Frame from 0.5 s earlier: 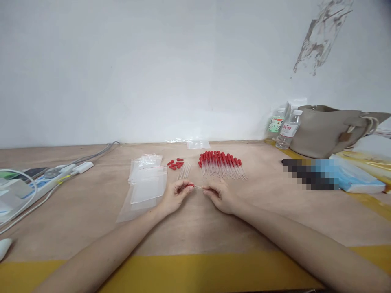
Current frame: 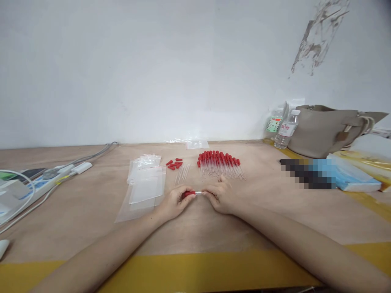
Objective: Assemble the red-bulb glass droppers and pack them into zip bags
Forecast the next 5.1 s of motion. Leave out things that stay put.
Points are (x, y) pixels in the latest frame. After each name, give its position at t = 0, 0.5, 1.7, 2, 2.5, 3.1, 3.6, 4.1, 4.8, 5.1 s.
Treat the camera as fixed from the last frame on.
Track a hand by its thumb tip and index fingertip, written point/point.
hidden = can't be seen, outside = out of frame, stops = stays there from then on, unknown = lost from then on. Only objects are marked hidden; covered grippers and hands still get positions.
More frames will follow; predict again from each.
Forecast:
red rubber bulb: hidden hidden hidden (179, 162) (179, 164) (186, 187) (187, 189) (188, 194) (205, 161) (207, 159)
clear glass dropper tube: hidden hidden hidden hidden (198, 168) (199, 186) (198, 189) (198, 193) (211, 166) hidden
left hand: (195, 195)/(195, 194) (191, 189)/(193, 184) (179, 161)/(181, 161) (177, 162)/(180, 162) (176, 166)/(180, 163) (188, 188)/(189, 187) (188, 191)/(190, 190) (191, 195)/(193, 194) (176, 184)/(178, 182) (183, 186)/(184, 177)
right hand: (205, 192)/(202, 194) (203, 191)/(202, 194) (186, 169)/(192, 172) (185, 171)/(190, 171) (199, 169)/(200, 171) (207, 189)/(201, 188) (205, 192)/(200, 192) (203, 192)/(202, 197) (213, 165)/(215, 171) (210, 164)/(212, 168)

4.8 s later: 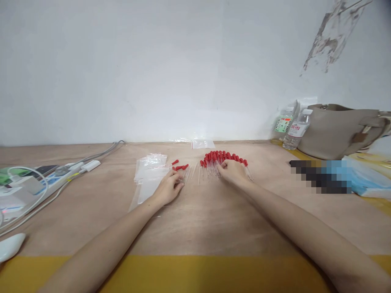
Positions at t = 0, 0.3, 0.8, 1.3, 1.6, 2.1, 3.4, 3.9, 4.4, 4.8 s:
red rubber bulb: hidden hidden hidden (205, 152) (201, 152) (187, 169) (185, 186) (188, 193) (191, 193) (202, 165)
clear glass dropper tube: hidden hidden hidden hidden hidden (200, 171) (200, 189) (201, 192) (201, 193) (210, 170)
left hand: (183, 184)/(184, 181) (189, 186)/(191, 176) (197, 157)/(201, 154) (202, 157)/(206, 156) (200, 154)/(201, 155) (181, 174)/(188, 173) (190, 188)/(192, 186) (195, 195)/(196, 194) (196, 196)/(197, 195) (180, 180)/(180, 173)
right hand: (220, 165)/(222, 171) (217, 164)/(219, 168) (219, 169)/(224, 176) (219, 170)/(224, 177) (220, 171)/(224, 177) (200, 173)/(203, 175) (205, 194)/(201, 192) (207, 191)/(202, 193) (203, 192)/(202, 201) (208, 173)/(210, 179)

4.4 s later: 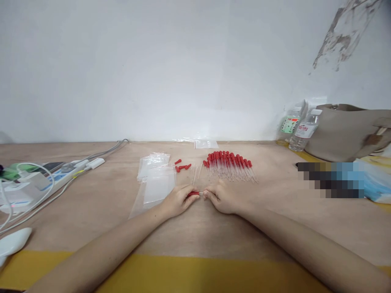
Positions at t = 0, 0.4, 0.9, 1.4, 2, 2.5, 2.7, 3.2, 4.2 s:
red rubber bulb: (194, 193) (206, 165) (207, 163) hidden hidden hidden hidden hidden hidden
clear glass dropper tube: (203, 194) (213, 170) hidden hidden hidden hidden hidden hidden hidden
red rubber bulb: hidden hidden (186, 167) (186, 166) (185, 164) (196, 183) (195, 183) (192, 185) (194, 195)
clear glass dropper tube: hidden hidden hidden (198, 171) (209, 172) (207, 184) (207, 184) (203, 188) (205, 194)
left hand: (198, 196)/(199, 195) (182, 180)/(183, 172) (175, 179)/(175, 175) (189, 166)/(187, 167) (183, 166)/(185, 167) (194, 188)/(196, 182) (193, 187)/(196, 181) (195, 186)/(197, 186) (199, 197)/(200, 196)
right hand: (205, 192)/(205, 201) (211, 173)/(212, 180) (206, 165)/(211, 168) (200, 170)/(202, 171) (214, 175)/(212, 174) (212, 187)/(208, 187) (213, 186)/(209, 186) (209, 192)/(206, 193) (208, 193)/(209, 199)

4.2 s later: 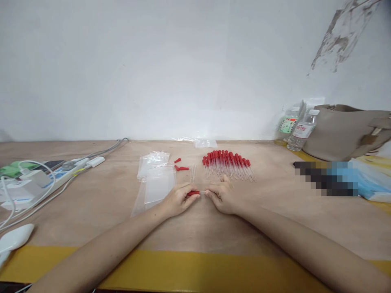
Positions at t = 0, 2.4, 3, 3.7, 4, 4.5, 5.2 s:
red rubber bulb: (185, 168) (184, 168) (195, 182) (195, 192) (196, 195) (196, 189) hidden
clear glass dropper tube: (194, 174) (193, 173) (208, 181) (206, 192) (207, 195) (205, 191) hidden
left hand: (198, 195)/(200, 194) (184, 170)/(184, 170) (197, 186)/(199, 183) (198, 193)/(201, 194) (201, 197)/(202, 198) (198, 192)/(201, 189) (173, 173)/(174, 170)
right hand: (207, 191)/(208, 197) (194, 173)/(196, 173) (217, 185)/(209, 184) (214, 193)/(208, 193) (212, 193)/(209, 197) (209, 192)/(210, 199) (201, 165)/(205, 169)

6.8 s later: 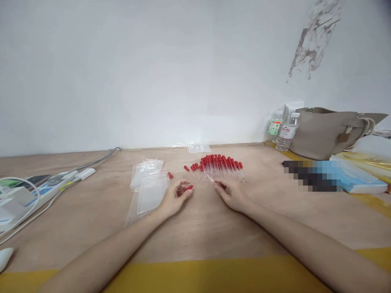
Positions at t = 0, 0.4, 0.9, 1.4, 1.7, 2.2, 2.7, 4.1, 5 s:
red rubber bulb: (189, 187) (192, 191) (192, 194) (194, 200) (195, 197) (207, 179) hidden hidden hidden
clear glass dropper tube: (211, 181) (205, 190) (203, 196) (204, 200) (203, 197) (216, 183) hidden hidden hidden
red rubber bulb: (170, 175) (170, 175) (170, 175) (170, 175) (170, 175) (170, 175) (170, 175) (195, 188) (198, 198)
clear glass dropper tube: hidden hidden hidden hidden hidden hidden (177, 181) (213, 187) (207, 198)
left hand: (192, 191)/(191, 186) (195, 193)/(196, 192) (196, 195)/(197, 195) (198, 201)/(199, 202) (198, 199)/(198, 198) (177, 181)/(175, 185) (169, 175)/(174, 174) (196, 191)/(199, 190) (201, 199)/(203, 202)
right hand: (217, 186)/(212, 181) (210, 193)/(207, 193) (208, 198)/(205, 199) (207, 198)/(209, 204) (206, 195)/(208, 201) (217, 185)/(215, 187) (200, 166)/(203, 170) (217, 190)/(214, 190) (212, 198)/(208, 199)

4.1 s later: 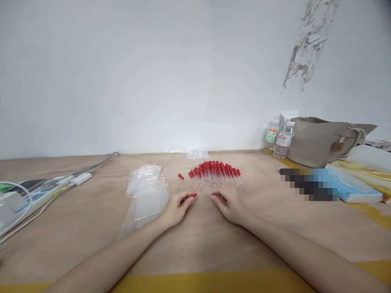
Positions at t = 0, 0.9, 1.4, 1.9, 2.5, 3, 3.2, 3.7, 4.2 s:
red rubber bulb: (192, 195) (195, 206) (194, 209) (196, 200) hidden hidden hidden hidden hidden
clear glass dropper tube: (211, 195) (205, 206) (204, 209) (207, 204) hidden hidden hidden hidden hidden
clear zip bag: (151, 200) (151, 200) (151, 200) (151, 200) (151, 200) (151, 194) (151, 194) (171, 189) (212, 199)
left hand: (194, 198)/(197, 197) (198, 207)/(200, 210) (199, 212)/(200, 214) (188, 200)/(190, 190) (160, 193)/(155, 189) (155, 196)/(149, 184) (153, 195)/(148, 188) (164, 179)/(160, 176) (197, 206)/(197, 204)
right hand: (214, 198)/(212, 198) (209, 206)/(205, 207) (208, 207)/(210, 214) (211, 204)/(209, 210) (194, 175)/(198, 180) (191, 176)/(197, 180) (197, 181)/(203, 187) (218, 196)/(220, 200) (214, 214)/(216, 204)

